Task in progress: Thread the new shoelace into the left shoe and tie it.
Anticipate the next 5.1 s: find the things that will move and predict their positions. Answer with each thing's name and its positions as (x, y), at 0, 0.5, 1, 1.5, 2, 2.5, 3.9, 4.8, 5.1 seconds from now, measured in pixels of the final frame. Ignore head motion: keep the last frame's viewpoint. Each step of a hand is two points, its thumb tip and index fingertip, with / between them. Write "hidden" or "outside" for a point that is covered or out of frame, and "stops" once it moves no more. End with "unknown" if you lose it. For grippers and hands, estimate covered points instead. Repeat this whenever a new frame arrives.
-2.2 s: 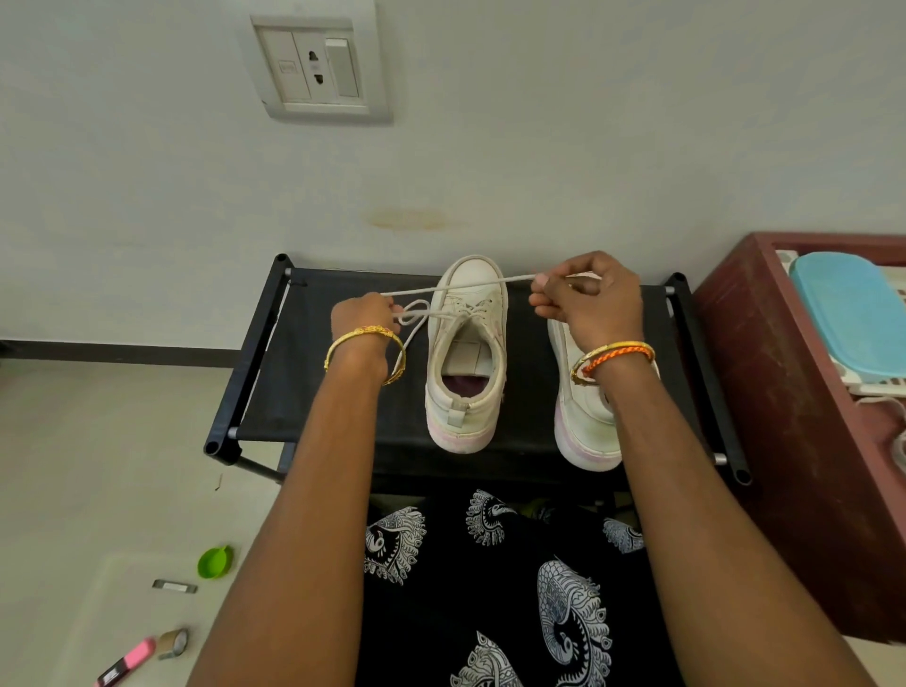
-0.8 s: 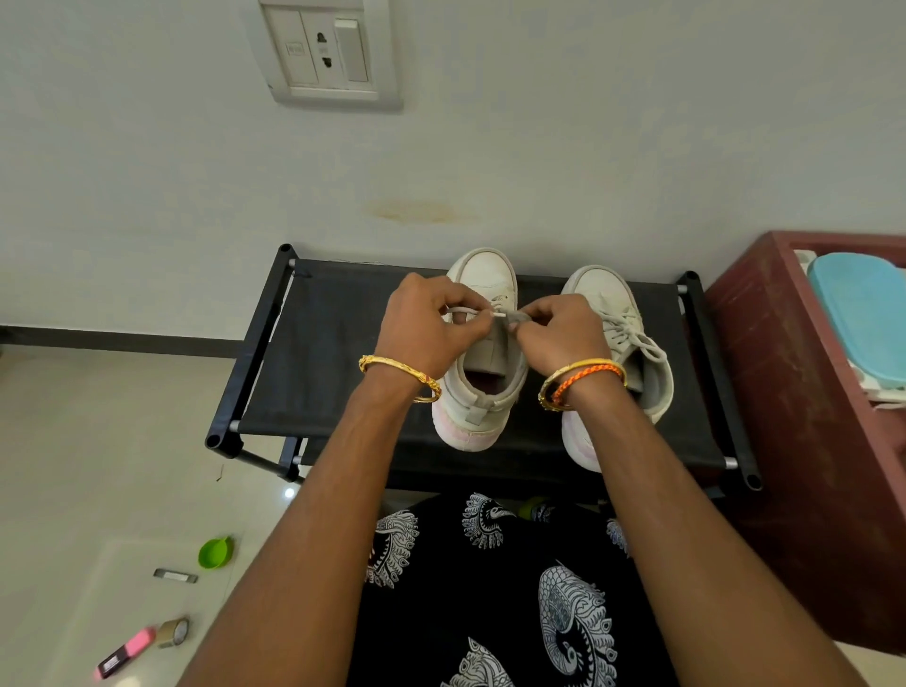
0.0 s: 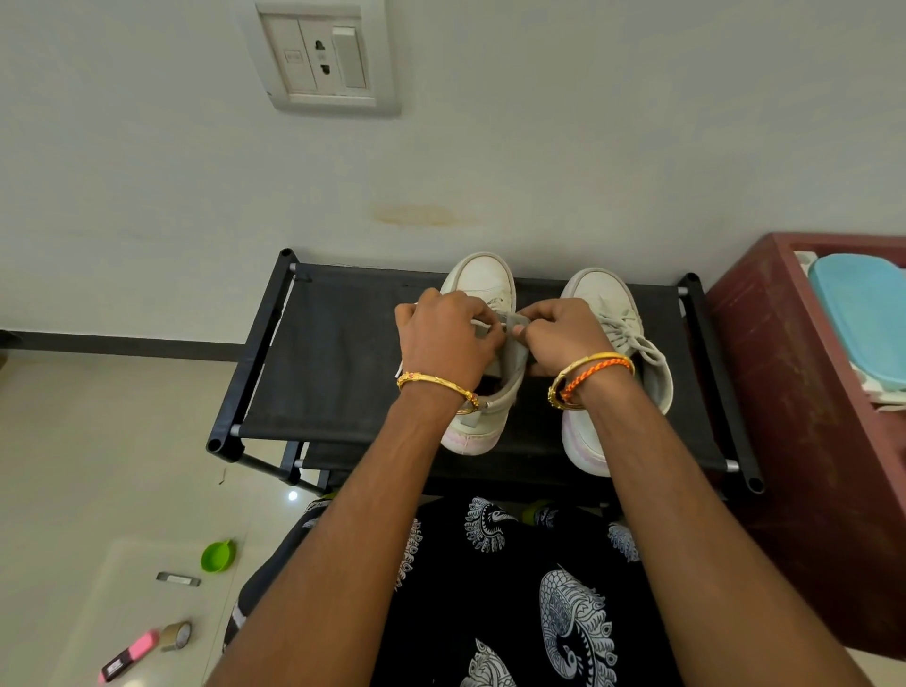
white shoelace: (497, 314) (497, 313) (501, 310) (498, 311) (503, 317) (507, 304) (485, 308) (489, 298) (478, 289)
left hand: (499, 313)/(488, 309) (496, 307)/(489, 306) (490, 311)/(488, 307) (478, 340)/(439, 298) (488, 339)/(446, 308) (477, 338)/(444, 324) (431, 282)/(421, 291) (434, 297)/(451, 293) (436, 280)/(429, 279)
right hand: (516, 326)/(504, 318) (520, 328)/(510, 314) (509, 314)/(500, 312) (569, 266)/(563, 260) (520, 293)/(519, 301) (553, 254)/(540, 260) (526, 290)/(517, 291) (560, 268)/(563, 257) (589, 275)/(596, 250)

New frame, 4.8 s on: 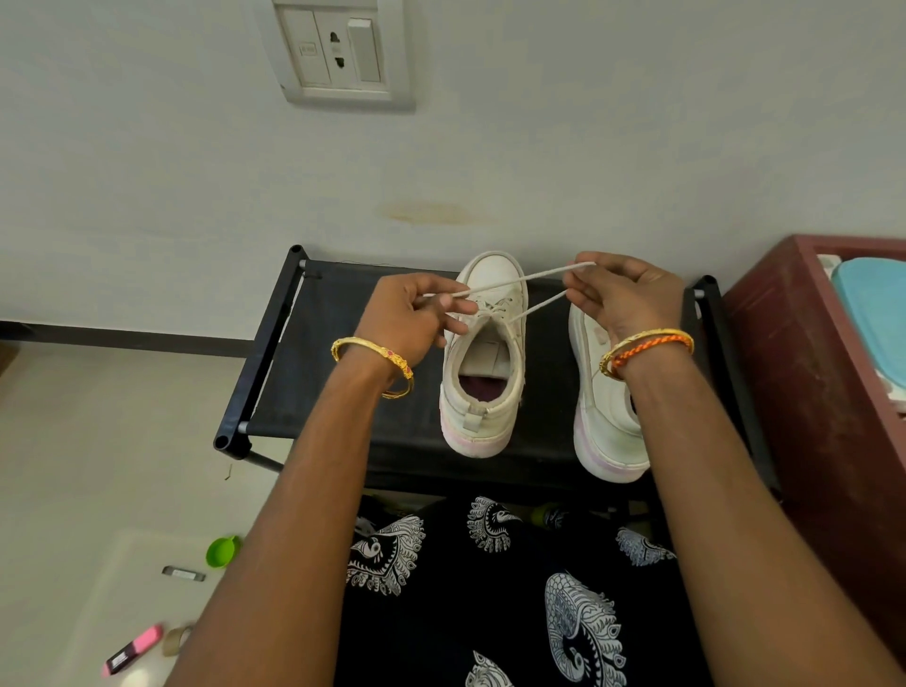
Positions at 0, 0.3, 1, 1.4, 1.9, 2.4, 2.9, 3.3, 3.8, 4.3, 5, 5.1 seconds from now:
white shoelace: (503, 297) (492, 288) (493, 304) (473, 310) (469, 307) (479, 308) (460, 311) (448, 315) (470, 313) (450, 320) (471, 310) (471, 311)
left hand: (446, 296)/(464, 292) (449, 279)/(441, 277) (484, 318)/(476, 309) (456, 316)/(457, 321) (463, 316)/(467, 319) (462, 312)/(468, 319) (393, 315)/(401, 313) (320, 339)/(299, 345) (446, 324)/(441, 322) (377, 347)/(374, 365) (448, 332)/(450, 309) (467, 326)/(466, 313)
right hand: (576, 268)/(579, 257) (606, 276)/(613, 250) (513, 289)/(509, 286) (482, 310)/(480, 312) (474, 306)/(481, 300) (478, 320)/(494, 299) (494, 344)/(528, 302) (500, 352)/(536, 323) (503, 358)/(516, 349) (507, 357)/(518, 350) (513, 363)/(521, 350) (516, 363)/(525, 350)

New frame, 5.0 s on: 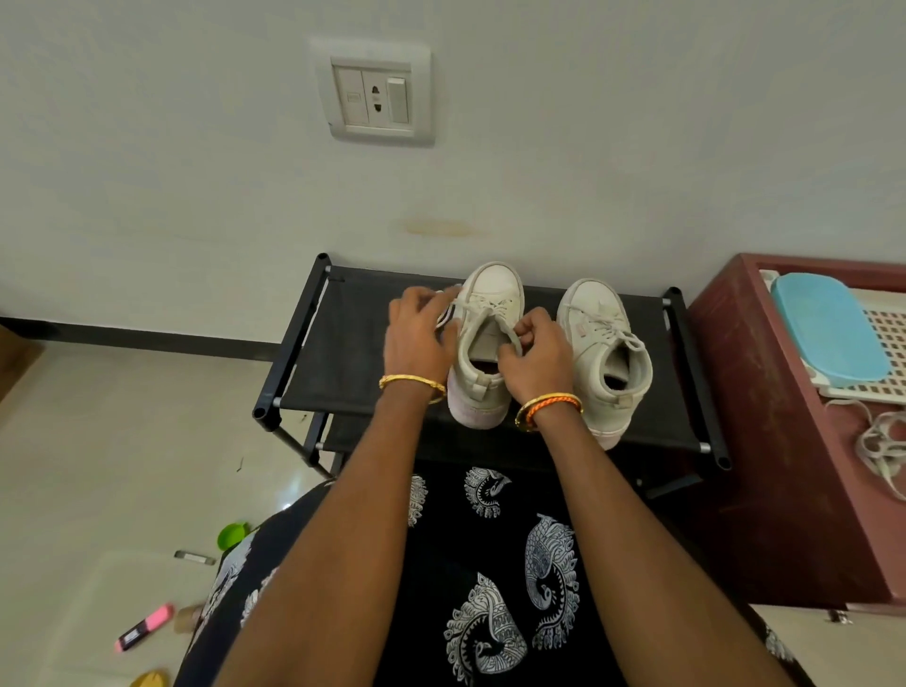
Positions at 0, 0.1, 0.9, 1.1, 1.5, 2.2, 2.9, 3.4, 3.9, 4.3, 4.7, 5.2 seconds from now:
white shoelace: (474, 305) (474, 306) (475, 306) (478, 306) (473, 293) (482, 307) (494, 307) (503, 310) (507, 311) (508, 310) (508, 308) (516, 304)
left hand: (455, 322)/(457, 304) (471, 318)/(470, 308) (455, 306)/(452, 317) (449, 268)/(476, 288) (447, 287)/(458, 259) (420, 285)/(378, 250) (483, 297)/(481, 300) (495, 309)/(495, 303) (500, 309)/(496, 279) (505, 312)/(497, 293) (507, 311)/(496, 291) (490, 342)/(456, 299)
right hand: (509, 348)/(516, 337) (511, 348)/(518, 337) (497, 342)/(509, 335) (496, 321)/(501, 316) (483, 305)/(479, 291) (540, 311)/(538, 306) (491, 331)/(502, 316) (516, 318)/(509, 318) (518, 318)/(512, 315) (514, 320)/(511, 313) (521, 313)/(514, 313) (608, 224)/(612, 221)

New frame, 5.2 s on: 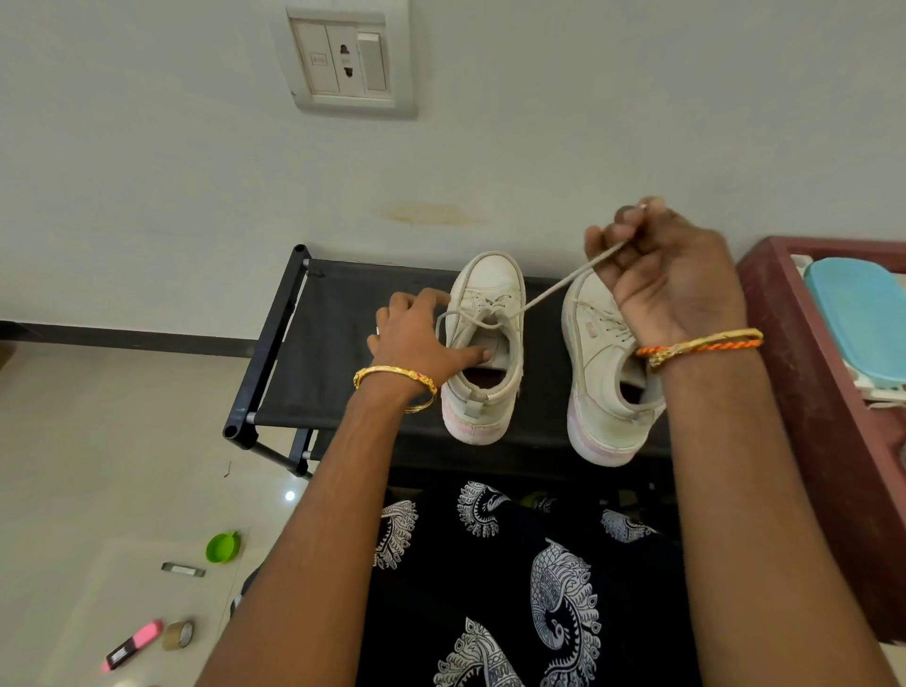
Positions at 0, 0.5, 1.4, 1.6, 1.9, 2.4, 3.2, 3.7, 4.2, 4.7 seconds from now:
white shoelace: (518, 307) (497, 312) (490, 305) (490, 305) (490, 305) (497, 292) (532, 192) (529, 201) (523, 197) (518, 214)
left hand: (489, 348)/(450, 298) (484, 340)/(450, 308) (467, 296)/(459, 318) (457, 299)/(454, 311) (453, 295)/(449, 317) (462, 180)/(474, 198) (535, 34)/(580, 120) (536, 84)/(567, 120) (548, 88)/(545, 139) (501, 154)/(511, 129)
right hand: (628, 211)/(636, 207) (522, 303)/(517, 307) (510, 306)/(520, 322) (526, 312)/(532, 324) (526, 308)/(532, 323) (559, 170)/(560, 180) outside (561, 55)/(557, 61) (574, 47)/(553, 58) (540, 134)/(521, 161)

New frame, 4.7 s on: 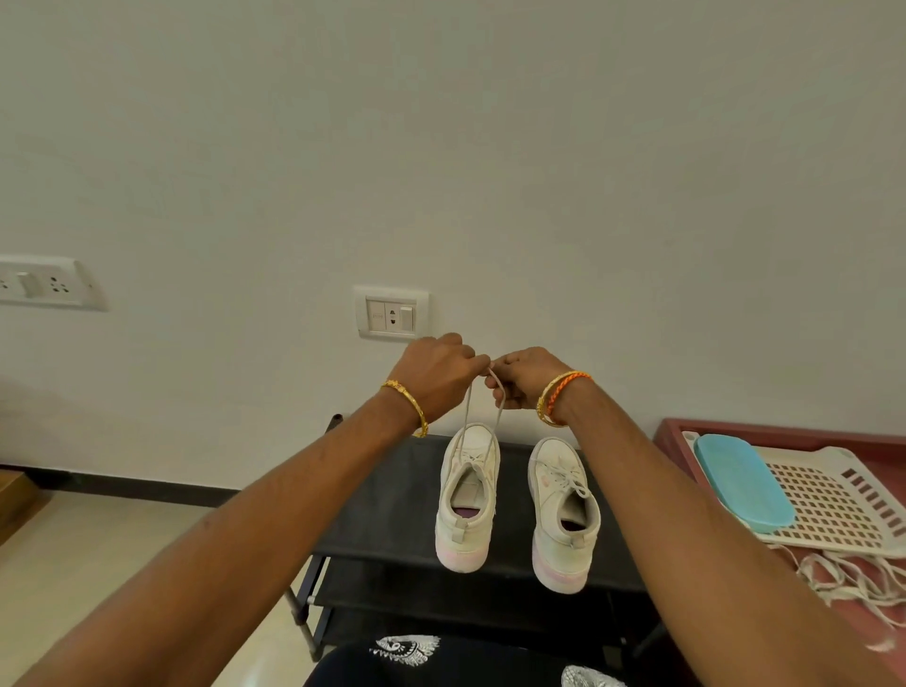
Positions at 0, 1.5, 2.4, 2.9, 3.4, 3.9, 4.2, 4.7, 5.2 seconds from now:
white shoelace: (481, 404) (470, 465) (472, 466) (471, 465) (478, 458) (476, 448) stops
left hand: (472, 375)/(477, 364) (349, 464)/(335, 468) (444, 460)/(450, 473) (444, 457)/(454, 467) (469, 448)/(478, 443) (468, 448)/(476, 434) (475, 447)/(472, 442) (474, 448)/(473, 434) (472, 443)/(475, 433)
right hand: (490, 368)/(481, 380) (611, 482)/(611, 473) (505, 484)/(501, 487) (502, 462)/(497, 475) (493, 443)/(489, 441) (479, 448)/(476, 437) (481, 444)/(488, 439) (476, 452)/(475, 432) (482, 447)/(477, 437)

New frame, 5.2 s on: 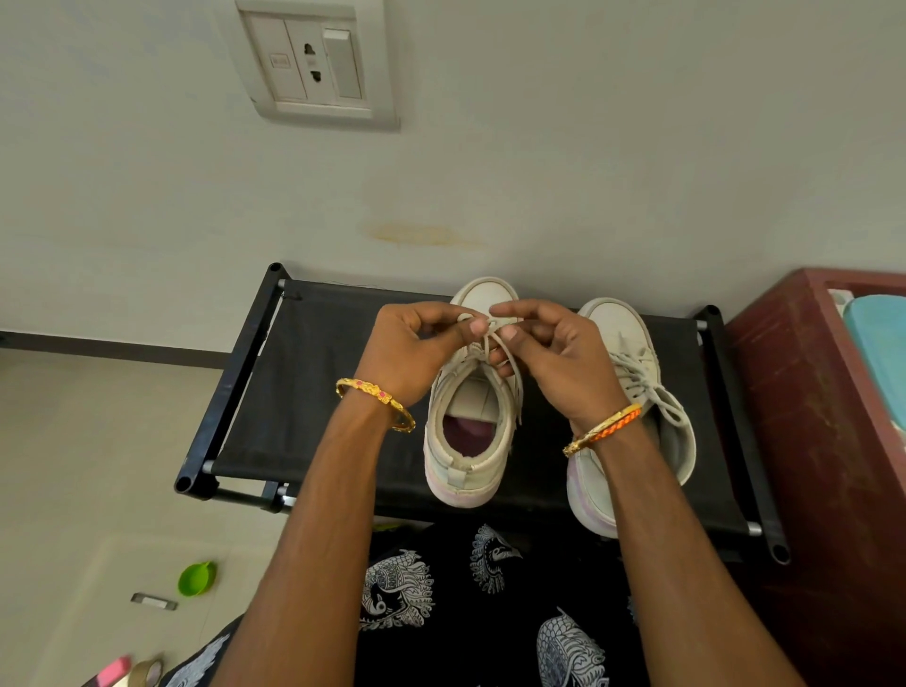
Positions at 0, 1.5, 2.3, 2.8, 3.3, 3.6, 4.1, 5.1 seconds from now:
white shoelace: (490, 329) (485, 342) (475, 338) (488, 354) (484, 350) (479, 352) (478, 348) (494, 353)
left hand: (483, 324)/(488, 307) (471, 327)/(471, 333) (470, 322)/(475, 325) (470, 315)/(480, 324) (444, 309)/(449, 331) (460, 328)/(446, 377) (458, 336)/(469, 303) (510, 456)/(474, 433)
right hand: (500, 329)/(491, 314) (480, 347)/(482, 332) (471, 351)/(485, 368) (480, 389)/(496, 414) (496, 332)/(498, 353) (486, 329)/(502, 314) (499, 331)/(499, 323) (602, 509)/(619, 478)

